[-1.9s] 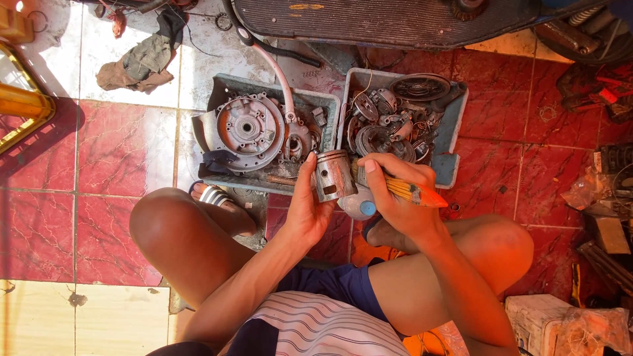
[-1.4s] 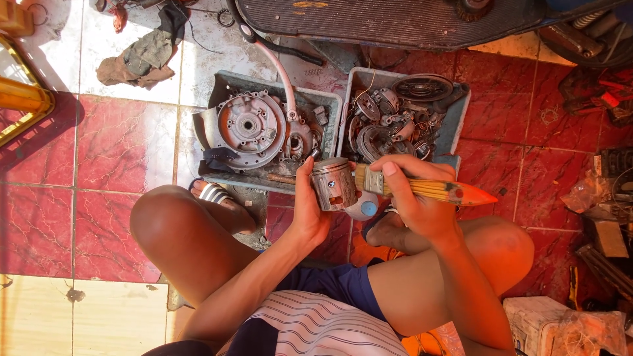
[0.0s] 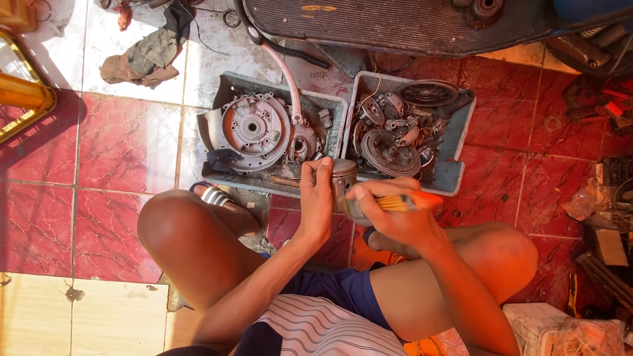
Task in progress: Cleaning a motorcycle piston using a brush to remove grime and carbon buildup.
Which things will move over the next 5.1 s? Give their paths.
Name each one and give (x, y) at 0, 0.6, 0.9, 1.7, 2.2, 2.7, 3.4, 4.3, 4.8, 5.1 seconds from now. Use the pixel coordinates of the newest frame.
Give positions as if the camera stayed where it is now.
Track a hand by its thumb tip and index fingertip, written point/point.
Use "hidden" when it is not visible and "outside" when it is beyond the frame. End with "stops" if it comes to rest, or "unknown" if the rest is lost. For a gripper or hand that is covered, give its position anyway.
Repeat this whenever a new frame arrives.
paintbrush with orange-tipped handle: (390, 204) (391, 192) (388, 189) (393, 186) (390, 191) (388, 197) (385, 203) (398, 205) (407, 202) (411, 202)
left hand: (322, 162)/(327, 170) (336, 158)/(338, 169) (330, 159)/(330, 171) (318, 155)/(321, 170) (316, 156)/(323, 166) (324, 156)/(321, 157) (326, 154)/(326, 160) (315, 157)/(319, 157) (320, 156)/(331, 152) (324, 159)/(337, 156)
right hand: (360, 187)/(347, 193) (365, 173)/(352, 179) (360, 168)/(349, 173) (364, 168)/(353, 166) (364, 175)/(352, 170) (363, 181)/(352, 177) (354, 190)/(344, 193) (373, 176)/(360, 181) (381, 170)/(366, 174) (386, 179)/(370, 185)

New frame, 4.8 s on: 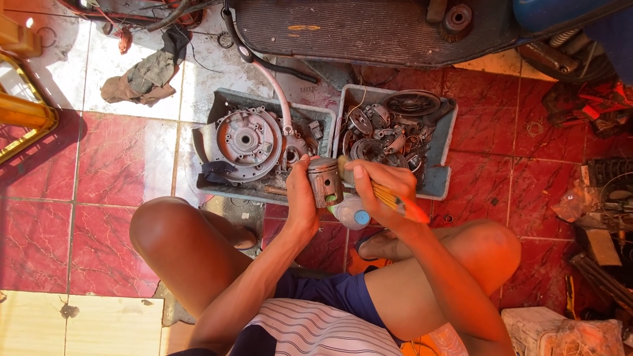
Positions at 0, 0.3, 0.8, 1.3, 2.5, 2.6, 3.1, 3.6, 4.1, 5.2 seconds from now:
metal motorcycle piston: (325, 183) (326, 186) (332, 189) (338, 197) (341, 196) (342, 198) (343, 202) (344, 205) (342, 205) (338, 202)
paintbrush with orange-tipped handle: (383, 194) (387, 194) (396, 183) (398, 178) (407, 172) (410, 176) (401, 190) (396, 200) (397, 195) (416, 194)
left hand: (306, 159)/(317, 156) (309, 161)/(322, 158) (315, 164)/(325, 171) (325, 166)/(345, 172) (336, 173)/(340, 179) (336, 175)/(339, 182) (340, 179)/(340, 189) (341, 183)/(343, 189) (340, 182)/(344, 187) (330, 179)/(336, 180)
right hand: (358, 165)/(344, 170) (363, 174)/(349, 181) (371, 163)/(355, 172) (375, 159)/(355, 171) (378, 152)/(373, 173) (375, 157)/(375, 183) (370, 171)/(373, 198) (364, 180)/(363, 205) (364, 184)/(369, 211) (389, 169)/(382, 193)

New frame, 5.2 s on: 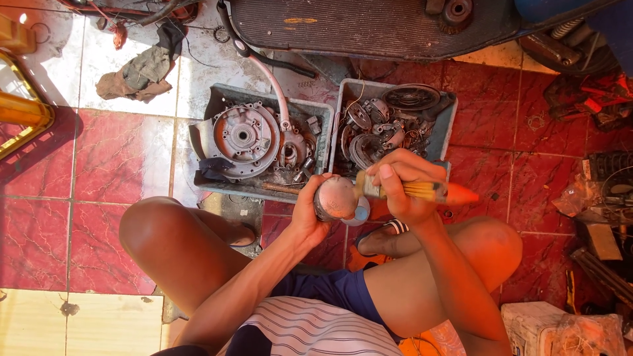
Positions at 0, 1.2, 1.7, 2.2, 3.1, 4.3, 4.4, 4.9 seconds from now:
metal motorcycle piston: (335, 199) (345, 208) (340, 201) (344, 201) (340, 197) (340, 204) stops
paintbrush with orange-tipped handle: (413, 190) (409, 171) (399, 188) (400, 185) (399, 198) (413, 193) (418, 193) (405, 198)
left hand: (327, 175)/(334, 176) (340, 183)/(343, 190) (336, 181)/(339, 185) (338, 178)/(343, 183) (335, 176)/(340, 178) (335, 181)/(338, 184) stops
right hand: (386, 165)/(379, 190) (383, 152)/(376, 181) (360, 175)/(362, 203) (370, 167)/(367, 191) (363, 189)/(367, 216) (384, 174)/(378, 206) (394, 167)/(380, 193) (373, 178)/(365, 204)

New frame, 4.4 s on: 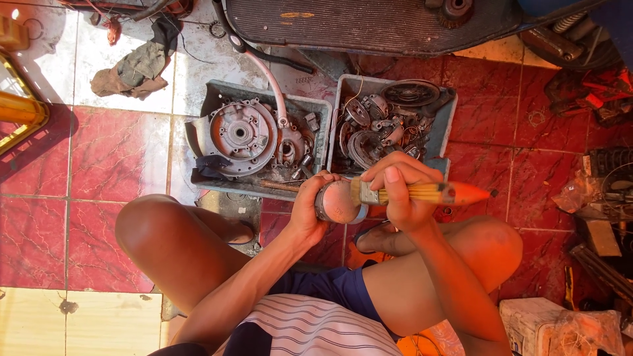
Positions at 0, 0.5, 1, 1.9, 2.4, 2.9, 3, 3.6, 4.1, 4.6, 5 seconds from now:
paintbrush with orange-tipped handle: (415, 193) (402, 198) (407, 175) (406, 173) (385, 199) (396, 187) (397, 192) (398, 187) (399, 193) (390, 207) (387, 216)
right hand: (390, 166)/(377, 192) (369, 178)/(362, 204) (383, 149)/(368, 178) (378, 153)/(369, 185) (352, 181)/(350, 204) (367, 169)/(365, 198) (368, 170)/(360, 194) (368, 170)/(365, 200) (371, 170)/(361, 197) (355, 192)/(354, 220) (350, 202)/(355, 228)

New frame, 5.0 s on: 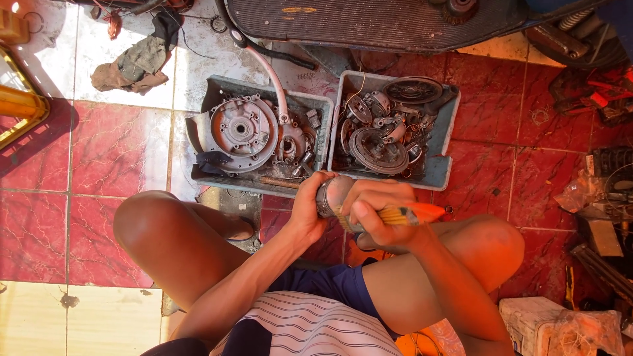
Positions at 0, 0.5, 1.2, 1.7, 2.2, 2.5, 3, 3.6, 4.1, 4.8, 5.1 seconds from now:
paintbrush with orange-tipped handle: (388, 215) (399, 205) (412, 196) (400, 205) (407, 185) (407, 181) (396, 188) (396, 188) (398, 183) (396, 191) (398, 190)
right hand: (351, 200)/(355, 226) (372, 182)/(365, 203) (387, 169)/(374, 190) (368, 186)/(360, 211) (375, 161)/(368, 183) (375, 157)/(372, 179) (359, 172)/(354, 188) (365, 167)/(357, 184) (363, 160)/(356, 179) (359, 176)/(353, 198) (362, 174)/(356, 197)

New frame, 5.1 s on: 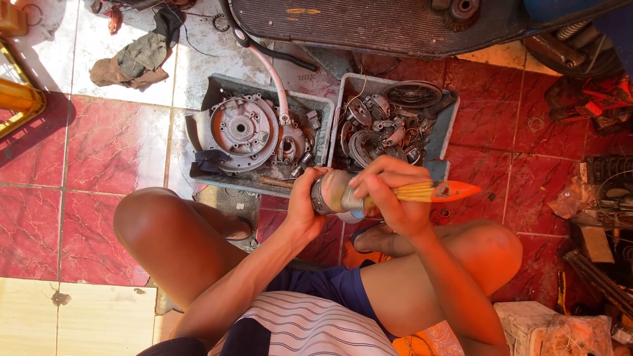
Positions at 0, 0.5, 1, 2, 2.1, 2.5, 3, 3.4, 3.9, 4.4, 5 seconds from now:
metal motorcycle piston: (330, 192) (327, 189) (323, 185) (325, 188) (325, 191) (329, 197) (334, 206) (338, 209) (342, 211) (337, 205) (332, 196)
paintbrush with orange-tipped handle: (402, 193) (399, 206) (396, 211) (421, 199) (427, 196) (426, 193) (422, 184) (406, 192) (423, 181) (396, 201) (414, 188)
left hand: (324, 172)/(332, 173) (316, 171)/(323, 169) (313, 165)/(321, 164) (311, 166)/(321, 168) (314, 168)/(322, 169) (321, 172)/(330, 173) (329, 178)/(336, 181) (333, 183)/(338, 185) (340, 186)/(347, 188) (337, 183)/(344, 183) (326, 175)/(335, 172)
right hand: (366, 176)/(360, 199) (356, 188)/(354, 207) (359, 193)/(352, 202) (399, 175)/(377, 191) (410, 175)/(384, 196) (398, 173)/(377, 194) (398, 165)/(377, 191) (374, 178)/(361, 201) (396, 164)/(380, 190) (357, 192)/(353, 215) (381, 174)/(371, 198)

